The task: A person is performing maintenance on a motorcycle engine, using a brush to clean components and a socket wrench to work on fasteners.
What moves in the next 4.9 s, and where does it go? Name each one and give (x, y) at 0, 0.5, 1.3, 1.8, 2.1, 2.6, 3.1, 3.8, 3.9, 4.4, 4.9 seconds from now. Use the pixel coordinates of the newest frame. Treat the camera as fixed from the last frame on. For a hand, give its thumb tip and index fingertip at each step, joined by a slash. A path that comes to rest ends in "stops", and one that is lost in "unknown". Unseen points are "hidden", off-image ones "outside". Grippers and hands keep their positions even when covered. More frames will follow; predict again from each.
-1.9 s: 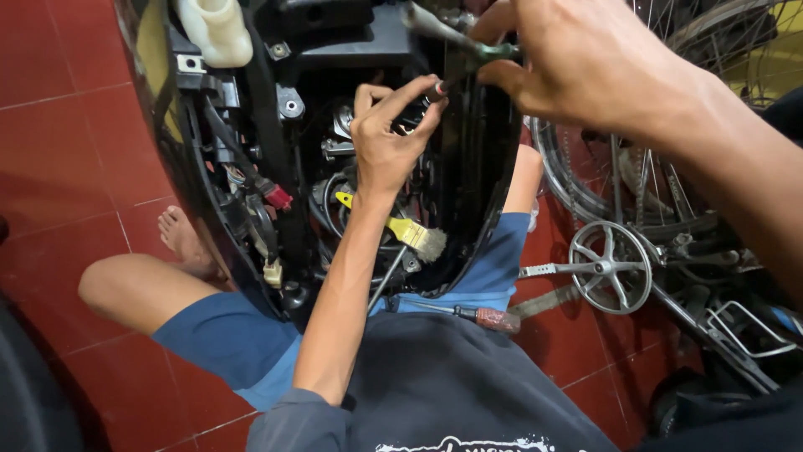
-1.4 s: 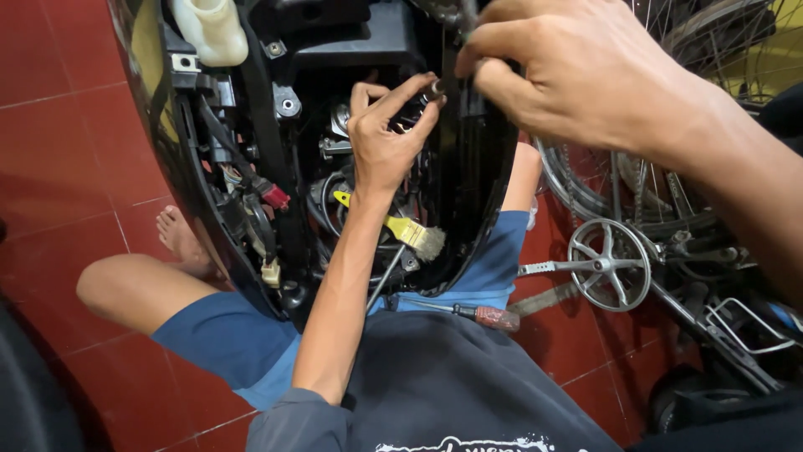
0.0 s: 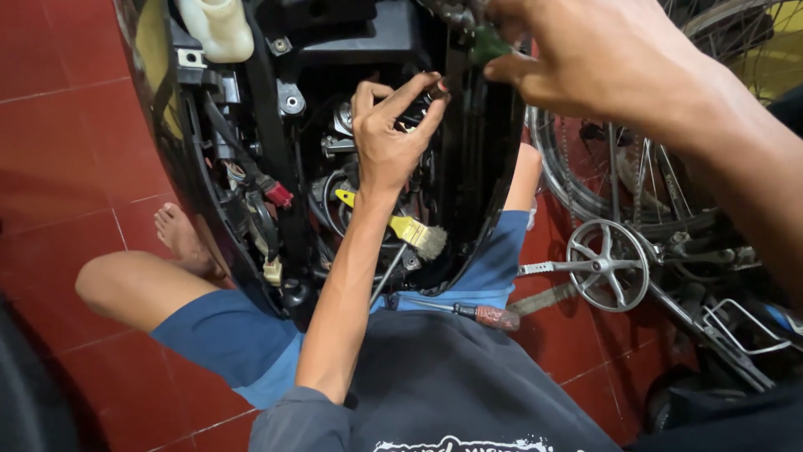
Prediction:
Y-shaped socket wrench with green hub: (487, 43) (490, 42) (480, 43) (471, 47) (480, 38) (483, 43) (502, 42) (490, 35) (483, 37) (565, 48) (594, 174)
left hand: (441, 103)/(433, 75) (442, 106)/(432, 76) (446, 105)/(440, 74) (447, 89)/(454, 54) (452, 84)/(455, 58) (451, 80)/(448, 66) (461, 84)/(464, 55) (455, 81)/(455, 48) (458, 83)/(451, 43) (450, 100)/(444, 77) (455, 87)/(442, 74)
right hand: (506, 65)/(505, 33) (510, 34)/(491, 45) (525, 31)/(474, 27) (490, 79)/(467, 30) (461, 64)/(489, 41) (475, 69)/(480, 36) (470, 63)/(490, 45) (455, 67)/(482, 40) (475, 57)/(484, 35) (550, 53)/(548, 31) (578, 190)/(587, 155)

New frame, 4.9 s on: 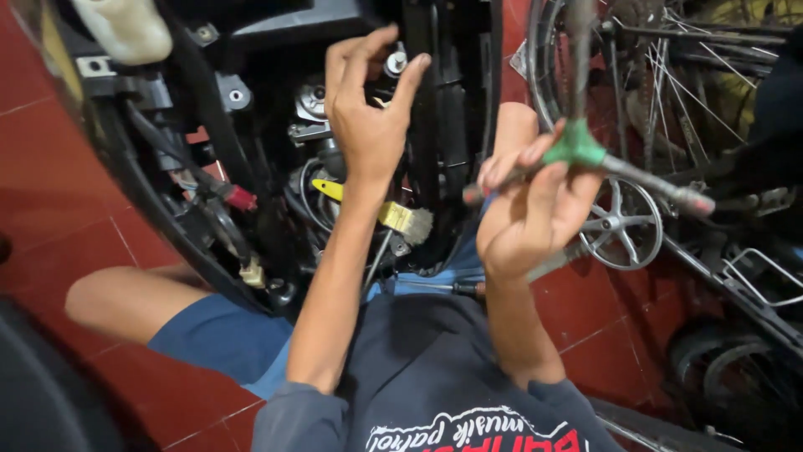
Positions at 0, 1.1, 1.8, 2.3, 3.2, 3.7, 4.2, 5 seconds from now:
Y-shaped socket wrench with green hub: (576, 146) (516, 211) outside (449, 7) (434, 2) outside (449, 3) (428, 13)
silver bolt: (397, 62) (397, 62) (400, 61) hidden hidden (393, 78) hidden hidden
left hand: (418, 60)/(402, 46) (427, 68)/(398, 54) (404, 77)/(404, 56) (399, 76)/(399, 54) (404, 79)/(397, 60) (412, 77)/(395, 31) (421, 72)/(401, 34) (415, 66)/(398, 53)
right hand: (559, 165)/(569, 125) (510, 227)/(511, 202) (460, 27)/outside (437, 33)/outside (415, 40)/(416, 3) (405, 36)/(426, 2) (412, 42)/outside (399, 55)/(408, 8)

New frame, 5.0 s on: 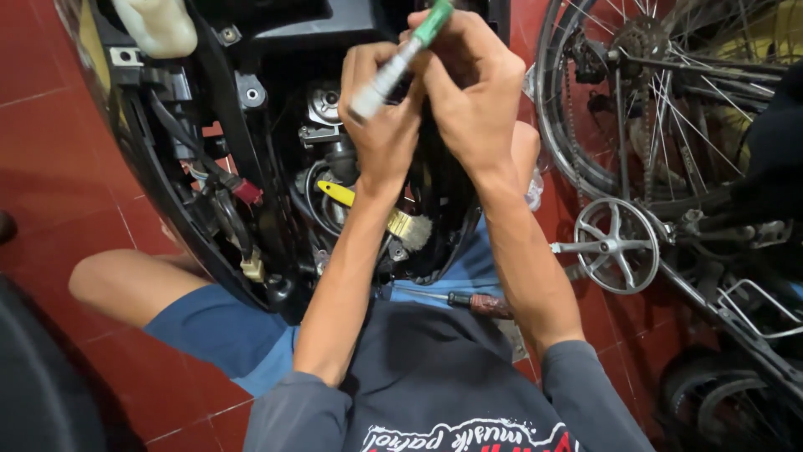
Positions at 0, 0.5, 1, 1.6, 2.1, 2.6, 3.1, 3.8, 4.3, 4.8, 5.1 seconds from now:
Y-shaped socket wrench with green hub: (434, 21) (441, 22) (468, 15) (475, 13) (462, 16) (445, 3) (467, 25) (494, 11) (451, 5) (460, 12) (442, 16)
left hand: (421, 73)/(405, 59) (416, 73)/(403, 62) (416, 82)/(411, 59) (411, 86)/(410, 60) (418, 86)/(401, 72) (417, 86)/(403, 71) (420, 80)/(405, 79) (417, 83)/(412, 71) (417, 85)/(402, 77) (421, 87)/(411, 58) (422, 84)/(402, 78)
right hand: (405, 60)/(415, 16) (396, 67)/(424, 14) (433, 36)/outside (434, 32)/outside (427, 38)/(443, 1) (420, 33)/(424, 13) (412, 40)/(434, 3) (457, 23)/(450, 1) (420, 36)/(441, 18) (433, 36)/outside (409, 45)/(426, 11)

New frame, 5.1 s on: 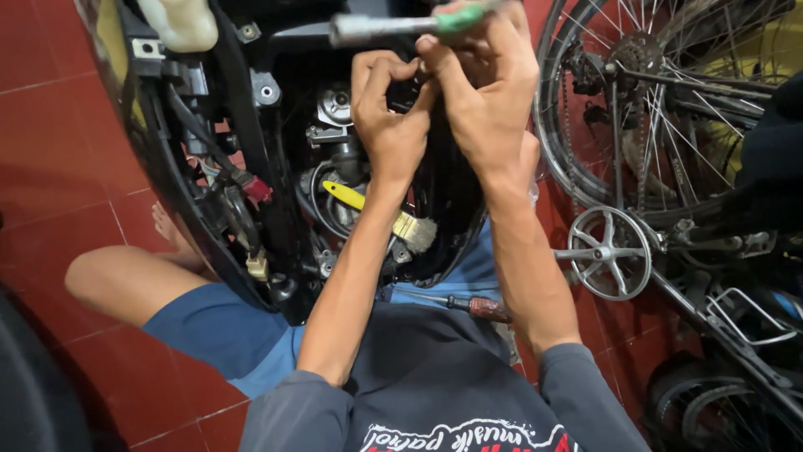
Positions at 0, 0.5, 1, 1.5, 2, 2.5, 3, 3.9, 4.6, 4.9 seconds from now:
Y-shaped socket wrench with green hub: (462, 19) (453, 14) (458, 26) (471, 10) (503, 2) (599, 180) (545, 200) stops
silver bolt: hidden hidden hidden hidden (410, 87) (425, 62) (434, 69) (433, 71) (433, 70) (439, 68)
left hand: (433, 85)/(415, 79) (440, 79)/(419, 61) (439, 82)/(419, 54) (433, 81)/(415, 80) (437, 86)/(428, 61) (447, 77)/(435, 47) (440, 79)/(440, 55) (443, 84)/(440, 57) (456, 72)/(436, 58) (449, 71)/(440, 64)
right hand: (427, 46)/(447, 13) (430, 48)/(471, 7) (428, 47)/(453, 17) (456, 49)/outside (465, 33)/outside (614, 174)/(598, 128) (548, 188)/(530, 162) (546, 191)/(527, 165) (550, 191)/(530, 168) (554, 192)/(534, 168)

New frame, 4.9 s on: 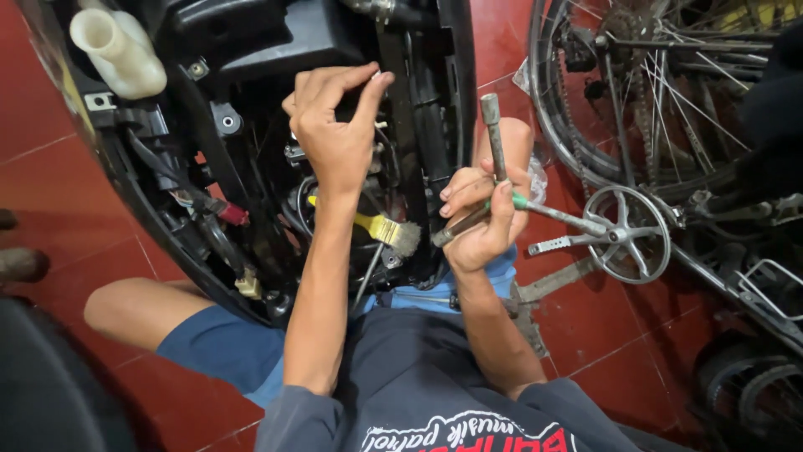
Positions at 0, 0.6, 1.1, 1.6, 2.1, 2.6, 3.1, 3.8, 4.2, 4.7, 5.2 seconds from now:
left hand: (387, 78)/(377, 73) (389, 69)/(368, 73) (387, 89)/(387, 64) (380, 91)/(385, 55) (386, 93)/(386, 56) (380, 90)/(355, 31) (381, 94)/(351, 27) (407, 81)/(354, 20) (386, 87)/(344, 41) (378, 81)/(340, 37) (384, 80)/(358, 27)

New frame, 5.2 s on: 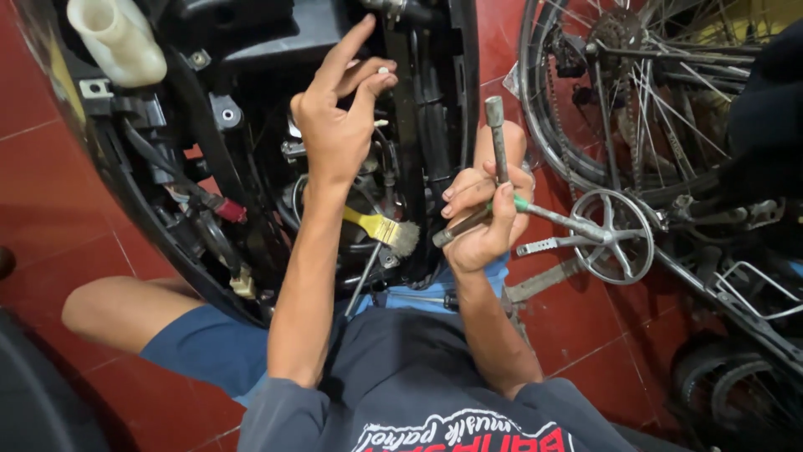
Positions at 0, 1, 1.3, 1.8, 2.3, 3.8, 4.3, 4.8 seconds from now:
Y-shaped socket wrench with green hub: (507, 200) (505, 199) (508, 200) (508, 200) (509, 196) (507, 231) (400, 252) (320, 197)
silver bolt: (383, 73) (380, 77) (386, 77) (387, 76) (389, 72) (334, 172) (315, 288) (301, 324)
left hand: (388, 79)/(365, 25) (393, 86)/(383, 45) (387, 88)/(395, 61) (389, 81)/(390, 62) (382, 93)/(389, 51) (339, 174)/(326, 143) (309, 285)/(315, 267) (287, 308)/(300, 301)
right hand: (512, 187)/(492, 166) (510, 187)/(490, 167) (513, 187)/(493, 166) (513, 186)/(494, 165) (513, 186)/(496, 166) (498, 216)/(492, 187) (395, 260)/(387, 232) (310, 215)/(305, 194)

